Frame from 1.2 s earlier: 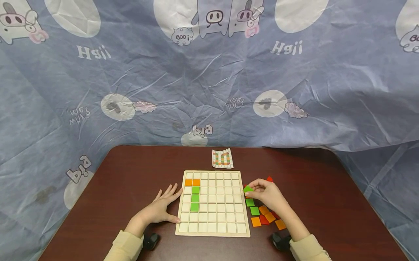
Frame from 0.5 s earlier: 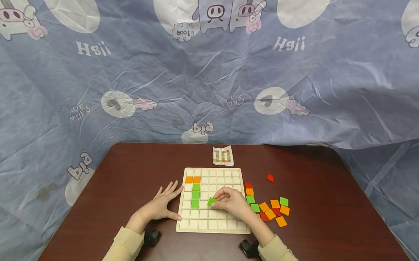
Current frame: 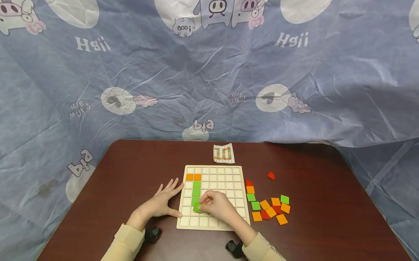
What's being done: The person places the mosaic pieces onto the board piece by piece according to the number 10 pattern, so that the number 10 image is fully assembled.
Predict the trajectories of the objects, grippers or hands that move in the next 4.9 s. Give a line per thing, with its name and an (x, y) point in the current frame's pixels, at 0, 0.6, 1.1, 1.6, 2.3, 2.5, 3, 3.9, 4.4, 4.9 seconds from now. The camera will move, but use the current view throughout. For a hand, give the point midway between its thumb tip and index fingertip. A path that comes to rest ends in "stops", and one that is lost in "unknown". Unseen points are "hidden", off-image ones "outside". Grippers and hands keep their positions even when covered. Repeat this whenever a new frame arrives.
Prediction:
right hand: (203, 207) (200, 210) (201, 211) (208, 203) (267, 185) (279, 187) (289, 193) (289, 200) (289, 202) (281, 196)

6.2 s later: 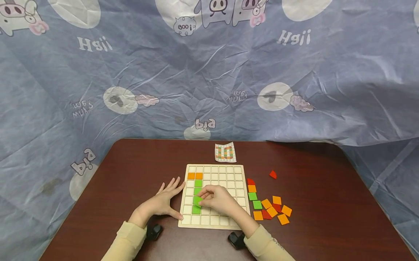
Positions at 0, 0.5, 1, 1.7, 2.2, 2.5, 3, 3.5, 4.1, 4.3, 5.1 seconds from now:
green square tile: (198, 203) (187, 206) stops
orange square tile: (277, 200) (277, 200) (277, 200) (277, 200) (277, 200) (277, 200) (277, 200) (277, 200) (279, 200) (279, 199) (262, 187)
right hand: (203, 201) (192, 205) (191, 209) (199, 200) (227, 187) (249, 185) (276, 189) (281, 200) (283, 202) (282, 201) (265, 188)

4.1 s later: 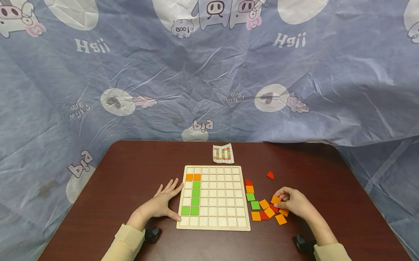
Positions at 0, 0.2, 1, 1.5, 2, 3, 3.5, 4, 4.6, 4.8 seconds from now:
orange square tile: (276, 200) (277, 199) (259, 187) (227, 192) (206, 201) (203, 211) stops
right hand: (280, 202) (280, 201) (263, 188) (231, 192) (212, 201) (208, 209) (208, 210) (220, 193) (250, 176) (253, 177)

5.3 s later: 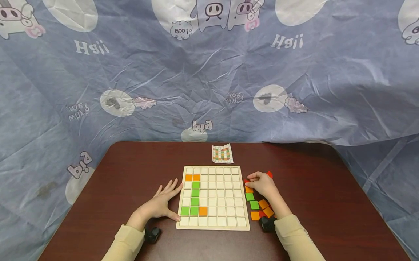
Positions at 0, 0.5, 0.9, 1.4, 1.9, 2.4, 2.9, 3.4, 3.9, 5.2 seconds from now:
red quarter-circle tile: (247, 181) (246, 181) (245, 182) (246, 181) (237, 173) (226, 172) (216, 175) (213, 177) stops
right hand: (252, 182) (251, 183) (251, 184) (251, 184) (242, 175) (229, 172) (220, 174) (217, 175) (217, 176) (251, 177)

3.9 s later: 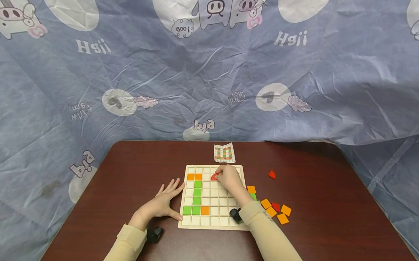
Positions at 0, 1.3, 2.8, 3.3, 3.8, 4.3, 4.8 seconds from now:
orange square tile: (251, 189) (251, 189) (252, 189) (252, 187) (237, 180) (220, 182) (215, 183)
right hand: (219, 176) (253, 177) (256, 191) (256, 188) (241, 181) (224, 181) (220, 182)

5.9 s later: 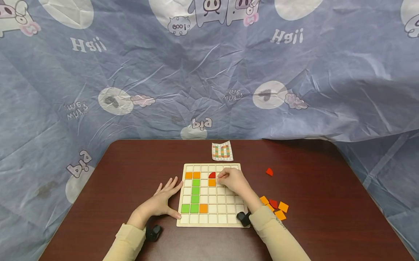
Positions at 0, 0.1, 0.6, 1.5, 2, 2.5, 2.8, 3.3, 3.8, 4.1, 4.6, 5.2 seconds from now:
green square tile: (250, 195) (250, 195) (250, 195) (250, 195) (250, 194) (250, 193) (243, 187) (221, 182) (213, 187) (212, 189) stops
right hand: (222, 180) (226, 179) (248, 180) (254, 194) (253, 197) (253, 196) (249, 187) (228, 182) (218, 185) (217, 188) (218, 189) (234, 180)

